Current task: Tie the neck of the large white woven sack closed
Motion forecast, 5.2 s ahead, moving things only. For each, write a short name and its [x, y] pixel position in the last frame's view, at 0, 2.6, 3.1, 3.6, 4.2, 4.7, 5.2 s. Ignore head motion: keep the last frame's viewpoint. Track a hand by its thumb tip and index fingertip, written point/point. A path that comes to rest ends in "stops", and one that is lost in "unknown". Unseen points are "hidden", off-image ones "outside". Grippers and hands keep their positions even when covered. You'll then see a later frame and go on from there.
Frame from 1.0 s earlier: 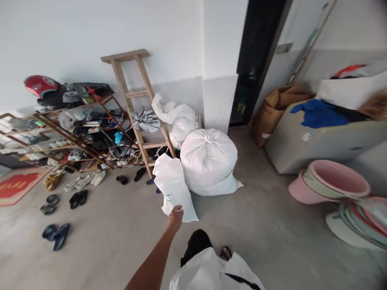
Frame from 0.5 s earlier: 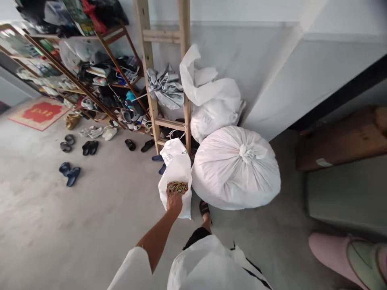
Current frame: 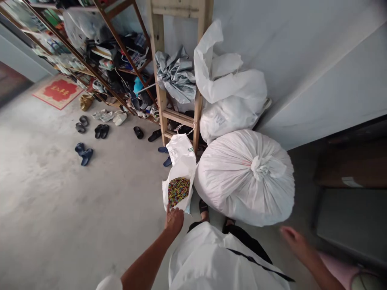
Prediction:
large white woven sack: [247, 177] [241, 175] stops
thin red string: hidden [264, 166] [258, 168] [253, 170] [267, 165] [260, 167] [263, 166]

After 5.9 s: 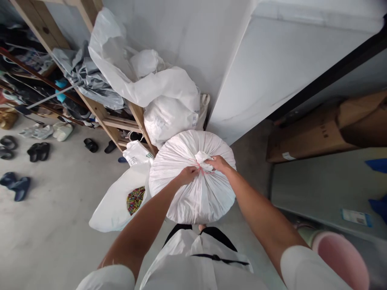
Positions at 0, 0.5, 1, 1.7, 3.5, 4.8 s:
left hand: [199, 171]/[194, 176] [196, 165]/[193, 169] [197, 166]/[195, 169] [200, 164]/[197, 154] unknown
right hand: [205, 162]/[207, 164] [204, 167]/[210, 165] [202, 167]/[203, 170] [203, 167]/[206, 170] [205, 166]/[207, 170] [202, 166]/[202, 171]

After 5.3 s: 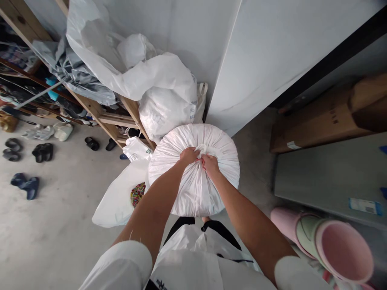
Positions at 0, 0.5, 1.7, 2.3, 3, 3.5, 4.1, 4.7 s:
thin red string: [202, 162] [212, 180] [195, 166] [205, 161] [201, 161] [199, 163] [194, 170] [204, 181]
left hand: [199, 151]/[195, 150] [199, 151]/[196, 154] [199, 162]/[199, 151] [188, 168]/[192, 167] [198, 160]/[200, 160] [197, 166]/[194, 165] [187, 180]/[186, 182] [202, 191]/[204, 191]
right hand: [201, 156]/[203, 161] [220, 161]/[223, 168] [197, 170]/[207, 181] [219, 157]/[215, 158] [201, 161]/[200, 165] [199, 163]/[199, 164] [208, 170]/[207, 170] [211, 173]/[211, 178]

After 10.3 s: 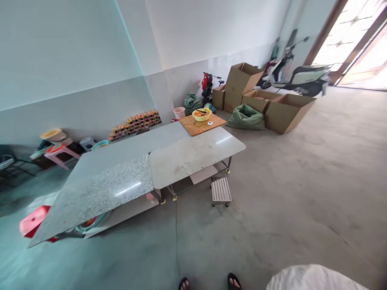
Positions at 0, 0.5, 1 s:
large white woven sack: hidden [245, 271] outside

